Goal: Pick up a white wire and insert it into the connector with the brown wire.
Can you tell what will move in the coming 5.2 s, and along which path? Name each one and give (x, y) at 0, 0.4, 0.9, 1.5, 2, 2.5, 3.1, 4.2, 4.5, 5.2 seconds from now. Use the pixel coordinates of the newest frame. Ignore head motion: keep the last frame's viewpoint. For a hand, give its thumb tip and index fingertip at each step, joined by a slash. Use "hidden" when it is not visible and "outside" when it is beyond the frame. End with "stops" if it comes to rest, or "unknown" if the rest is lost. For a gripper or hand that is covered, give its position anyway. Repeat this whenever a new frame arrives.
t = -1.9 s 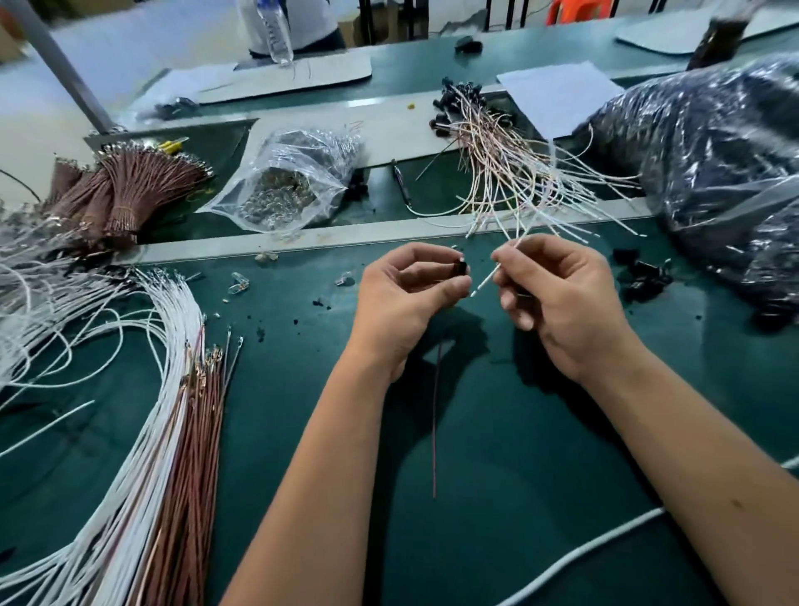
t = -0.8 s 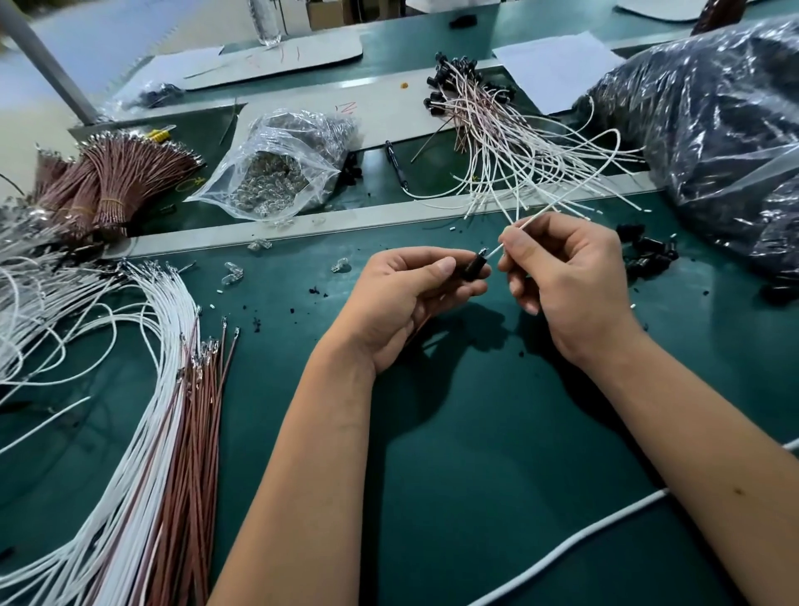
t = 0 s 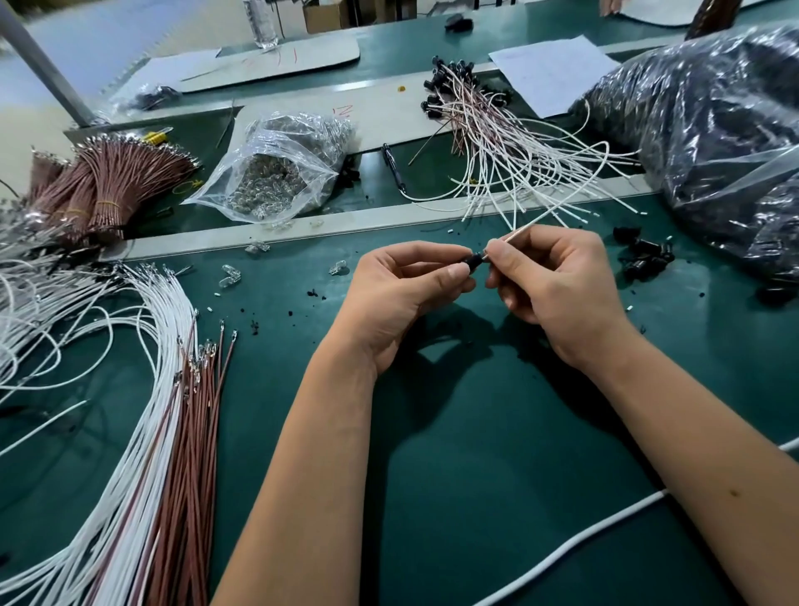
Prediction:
black connector with brown wire: (473, 262) (474, 257) (449, 244) (391, 220) (398, 229) (415, 241) (438, 236) (455, 236) (450, 242) (447, 250)
thin white wire: (587, 181) (568, 183) (475, 141) (359, 176) (419, 279) (474, 392) (488, 420) (511, 416) (519, 418) (530, 430)
left hand: (464, 277)/(467, 259) (465, 276)/(459, 256) (455, 268)/(453, 243) (390, 209)/(389, 202) (397, 219)/(389, 210) (419, 232)/(405, 227) (446, 240)/(431, 231) (461, 248)/(445, 235) (452, 250)/(442, 239) (442, 251)/(436, 241)
right hand: (492, 239)/(492, 264) (491, 237)/(476, 284) (455, 269)/(463, 283) (434, 369)/(452, 378) (429, 352)/(450, 388) (439, 356)/(472, 383) (442, 296)/(448, 313) (460, 274)/(462, 281) (459, 281)/(461, 289) (462, 283)/(462, 290)

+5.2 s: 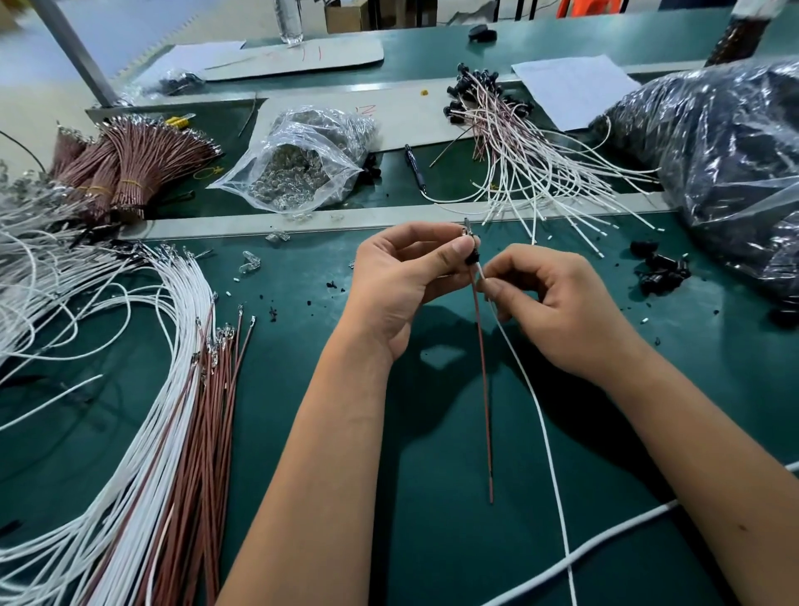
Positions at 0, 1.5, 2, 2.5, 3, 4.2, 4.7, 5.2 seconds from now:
thin white wire: (544, 431) (555, 434) (559, 432) (549, 432) (552, 429) (550, 429) (572, 432) (572, 430)
left hand: (467, 251)/(462, 241) (477, 259)/(468, 246) (469, 256)/(460, 240) (482, 269)/(469, 237) (485, 266)/(467, 236) (484, 269)/(438, 223) (437, 226)/(455, 234) (484, 271)/(472, 247)
right hand: (483, 284)/(483, 291) (480, 282)/(478, 288) (480, 286)/(477, 293) (487, 272)/(487, 272) (487, 273)/(484, 275) (490, 272)/(486, 276) (486, 272)/(484, 285) (483, 271)/(485, 288)

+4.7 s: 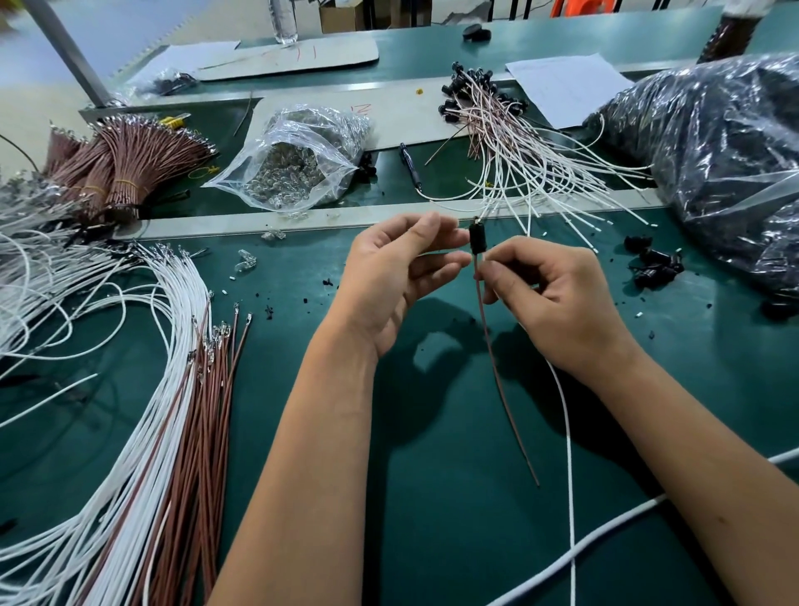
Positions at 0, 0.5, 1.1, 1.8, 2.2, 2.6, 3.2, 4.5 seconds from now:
black connector with brown wire: (477, 237) (474, 240) (479, 240) (482, 235) (479, 237) (478, 234) (476, 230) (504, 248)
thin white wire: (568, 425) (568, 424) (552, 422) (559, 419) (557, 421) (557, 420) (556, 418) (588, 427)
left hand: (432, 222)/(451, 231) (479, 267)/(467, 242) (484, 267)/(474, 242) (495, 256)/(482, 214) (491, 260)/(471, 226) (487, 251)/(467, 226) (487, 251)/(464, 225) (486, 281)/(485, 255)
right hand: (481, 268)/(479, 281) (479, 267)/(481, 284) (486, 262)/(480, 272) (486, 257)/(482, 274) (487, 256)/(479, 272) (489, 257)/(482, 272) (490, 259)/(485, 273) (492, 262)/(504, 255)

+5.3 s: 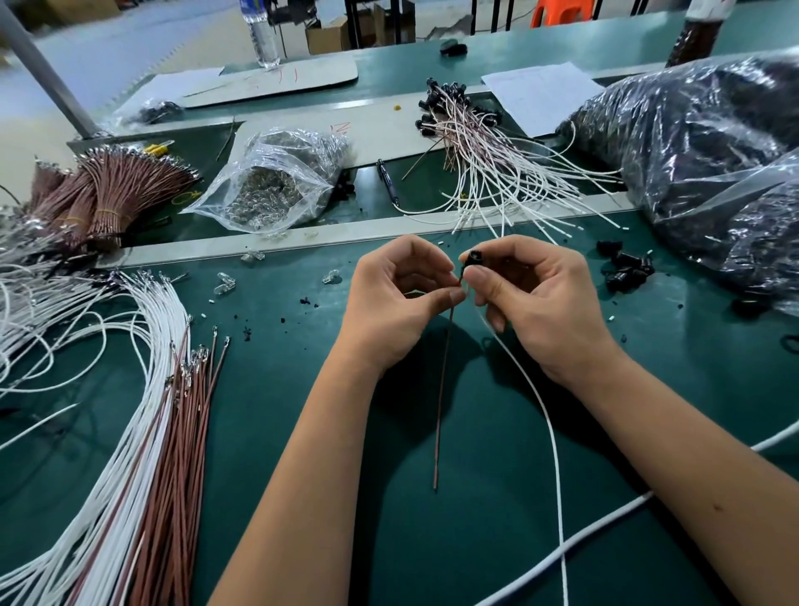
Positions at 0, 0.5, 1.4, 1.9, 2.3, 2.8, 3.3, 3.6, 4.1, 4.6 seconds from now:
black connector with brown wire: (473, 260) (467, 267) (465, 272) (456, 267) (468, 270) (429, 232) (297, 233) (310, 227) (446, 269) (452, 273)
thin white wire: (551, 431) (549, 431) (543, 436) (549, 437) (555, 438) (513, 386) (433, 400) (437, 398) (500, 472) (494, 477)
small clear plastic insert: (332, 277) (332, 277) (332, 277) (332, 277) (332, 277) (332, 277) (332, 277) (354, 275) (477, 256) (463, 270)
left hand: (463, 300)/(447, 275) (464, 287)/(460, 281) (456, 285)/(450, 279) (456, 285)/(449, 280) (461, 288)/(454, 283) (432, 272)/(418, 245) (292, 248)/(287, 236) (307, 241)/(299, 226) (435, 274)/(443, 264) (441, 280)/(443, 267)
right hand: (466, 274)/(466, 263) (459, 279)/(462, 264) (460, 275)/(455, 260) (460, 280)/(460, 253) (457, 277)/(461, 261) (427, 235)/(418, 256) (322, 265)/(335, 258) (353, 276)/(359, 273) (480, 258)/(477, 249) (468, 271)/(465, 265)

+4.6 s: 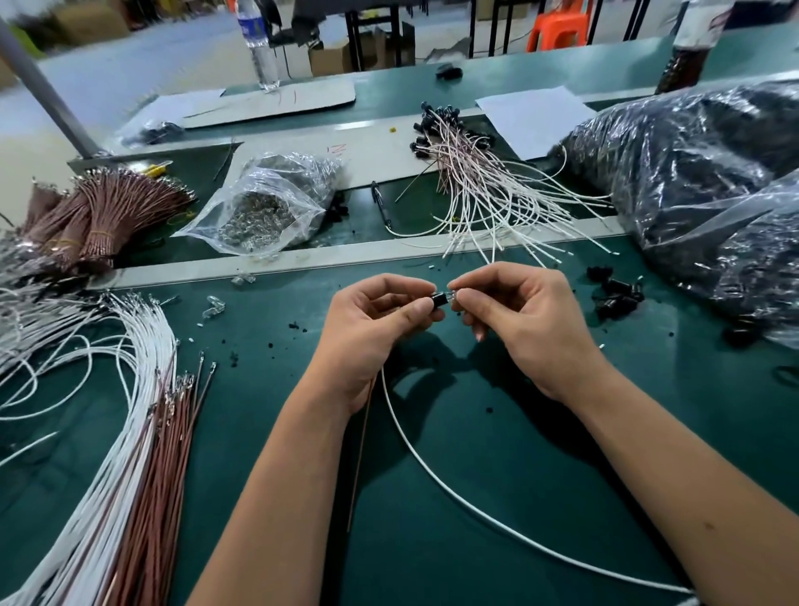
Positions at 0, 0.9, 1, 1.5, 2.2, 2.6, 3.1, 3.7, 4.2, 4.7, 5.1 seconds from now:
black connector with brown wire: (439, 300) (442, 307) (447, 301) (435, 313) (444, 312) (441, 313) (436, 310) (411, 288) (431, 309) (443, 313) (447, 316)
thin white wire: (481, 512) (489, 506) (489, 505) (489, 498) (499, 500) (495, 498) (495, 489) (477, 492) (457, 508) (451, 519) (451, 519)
small clear plastic insert: (451, 296) (453, 303) (456, 298) (446, 307) (455, 306) (451, 307) (453, 307) (423, 279) (441, 303) (451, 306) (457, 311)
left hand: (429, 307)/(431, 294) (436, 322)/(437, 302) (439, 317)/(439, 300) (434, 333)/(432, 310) (439, 327)/(442, 306) (435, 331)/(435, 309) (435, 329)/(433, 308) (400, 295)/(409, 289) (423, 317)/(427, 316) (434, 322)/(440, 319) (433, 325)/(442, 321)
right hand: (456, 298)/(452, 292) (456, 306)/(453, 305) (460, 302)/(457, 298) (452, 317)/(448, 312) (459, 313)/(457, 310) (454, 311)/(454, 302) (455, 316)/(458, 310) (426, 286)/(429, 292) (443, 301)/(445, 310) (450, 308)/(457, 314) (458, 310)/(460, 315)

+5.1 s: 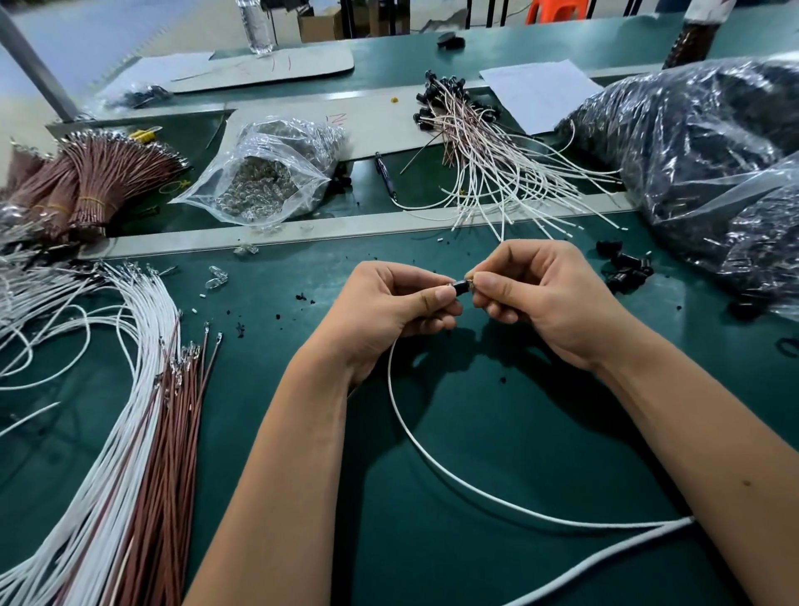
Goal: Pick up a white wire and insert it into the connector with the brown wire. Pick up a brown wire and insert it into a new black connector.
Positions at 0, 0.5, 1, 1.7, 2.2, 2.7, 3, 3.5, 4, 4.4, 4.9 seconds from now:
black connector with brown wire: (461, 287) (462, 285) (461, 284) (463, 286) (458, 284) (458, 283) (460, 233) (444, 98) (444, 93) hidden hidden
thin white wire: (464, 485) (465, 485) (467, 474) (463, 477) (465, 472) (459, 474) (467, 460) (562, 283) (540, 158) hidden hidden
small black connector: hidden hidden hidden hidden hidden hidden hidden hidden hidden (634, 268) (399, 231)
left hand: (447, 296)/(455, 293) (449, 291)/(457, 293) (457, 299)/(456, 285) (453, 292)/(457, 288) (462, 298)/(460, 284) (460, 295)/(460, 281) (461, 246)/(458, 240) (447, 88)/(451, 105) (479, 173)/(481, 189) (635, 283)/(614, 259) (390, 234)/(395, 240)
right hand: (473, 280)/(474, 285) (472, 282)/(474, 284) (475, 284)/(477, 285) (472, 287)/(475, 286) (472, 284)/(472, 281) (468, 279)/(480, 287) (481, 239)/(467, 233) (492, 149)/(485, 175) (484, 90)/(497, 101) (585, 201)/(598, 215) (420, 222)/(428, 234)

